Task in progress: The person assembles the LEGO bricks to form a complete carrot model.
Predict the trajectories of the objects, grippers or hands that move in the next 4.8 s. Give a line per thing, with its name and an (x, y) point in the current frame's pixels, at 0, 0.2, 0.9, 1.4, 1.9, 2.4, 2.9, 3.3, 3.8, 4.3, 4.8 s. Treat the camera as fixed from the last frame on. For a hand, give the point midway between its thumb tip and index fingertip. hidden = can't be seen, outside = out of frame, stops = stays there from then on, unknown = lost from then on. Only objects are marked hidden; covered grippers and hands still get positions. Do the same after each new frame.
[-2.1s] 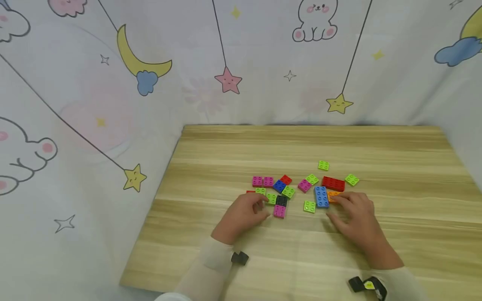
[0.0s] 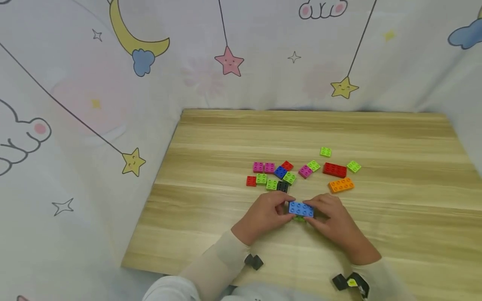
long orange brick: (341, 185) (341, 185) (341, 185) (341, 185) (341, 185) (341, 185) (337, 187) (341, 189) (315, 208) stops
right hand: (298, 210) (298, 213) (295, 214) (294, 212) (295, 212) (295, 212) (324, 192) (335, 189) (307, 209) stops

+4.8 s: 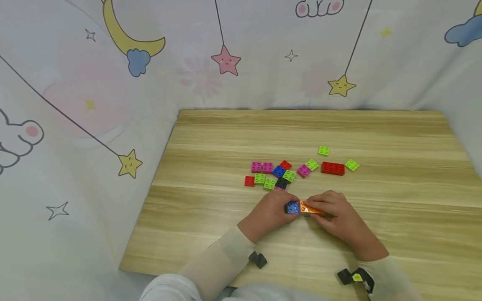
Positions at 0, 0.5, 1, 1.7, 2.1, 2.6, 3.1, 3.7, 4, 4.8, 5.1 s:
long red brick: (333, 168) (333, 168) (333, 168) (333, 168) (336, 169) (335, 167) (291, 192) (292, 206) stops
left hand: (293, 208) (293, 208) (293, 209) (309, 175) (325, 170) (327, 165) (286, 191) (289, 206) stops

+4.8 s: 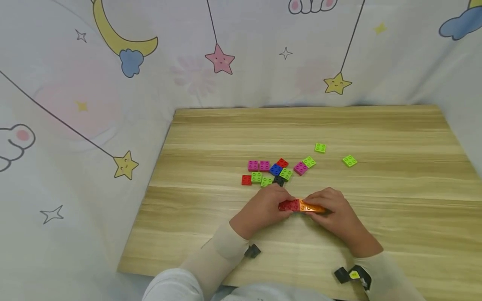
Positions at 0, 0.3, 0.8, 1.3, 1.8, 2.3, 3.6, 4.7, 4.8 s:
long orange brick: (312, 207) (311, 206) (308, 204) (307, 202) (304, 201) stops
magenta square brick: (300, 168) (300, 168) (300, 168) (303, 172) (316, 198) stops
left hand: (288, 207) (288, 207) (286, 205) (285, 204) (285, 204) (285, 204) (286, 203) (249, 164) (255, 172)
right hand: (300, 208) (300, 207) (299, 171) (295, 173) (309, 200) (306, 196) (301, 201) stops

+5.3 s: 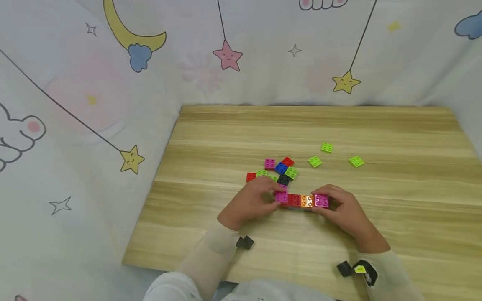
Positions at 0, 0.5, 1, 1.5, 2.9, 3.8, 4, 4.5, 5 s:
lime green square brick: (261, 174) (261, 174) (261, 174) (261, 174) (263, 173) (296, 199) stops
left hand: (277, 197) (278, 195) (279, 194) (279, 196) (261, 174) (293, 200) stops

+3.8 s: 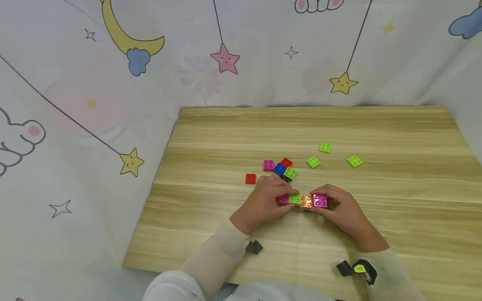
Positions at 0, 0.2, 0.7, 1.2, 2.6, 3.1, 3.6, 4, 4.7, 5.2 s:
long orange brick: (307, 201) (307, 201) (306, 202) (306, 203) (299, 201) (300, 200) (299, 206) (299, 206) hidden hidden
lime green square brick: (290, 173) (290, 173) (290, 173) (290, 173) (289, 174) (308, 177) (299, 199) stops
left hand: (292, 200) (292, 200) (291, 201) (292, 202) (279, 199) (280, 199) (280, 199) (280, 198) (279, 197) (247, 176)
right hand: (304, 200) (304, 200) (304, 201) (304, 202) (282, 175) (301, 179) (294, 200) (294, 203) (293, 201) (295, 197)

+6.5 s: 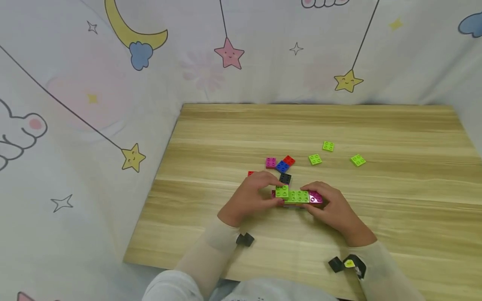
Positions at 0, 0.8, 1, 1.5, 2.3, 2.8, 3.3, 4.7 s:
magenta square brick: (316, 197) (315, 198) (315, 198) (315, 198) (316, 199) (312, 200) (306, 201) (313, 201)
lime green square brick: (304, 196) (302, 197) (302, 197) (302, 197) (303, 198) (299, 198) (294, 199) (304, 198)
black square brick: (285, 178) (285, 178) (285, 178) (285, 178) (285, 178) (285, 178) (284, 179) (295, 195)
right hand: (296, 198) (295, 198) (295, 198) (296, 197) (298, 198) (294, 197) (283, 176) (289, 198)

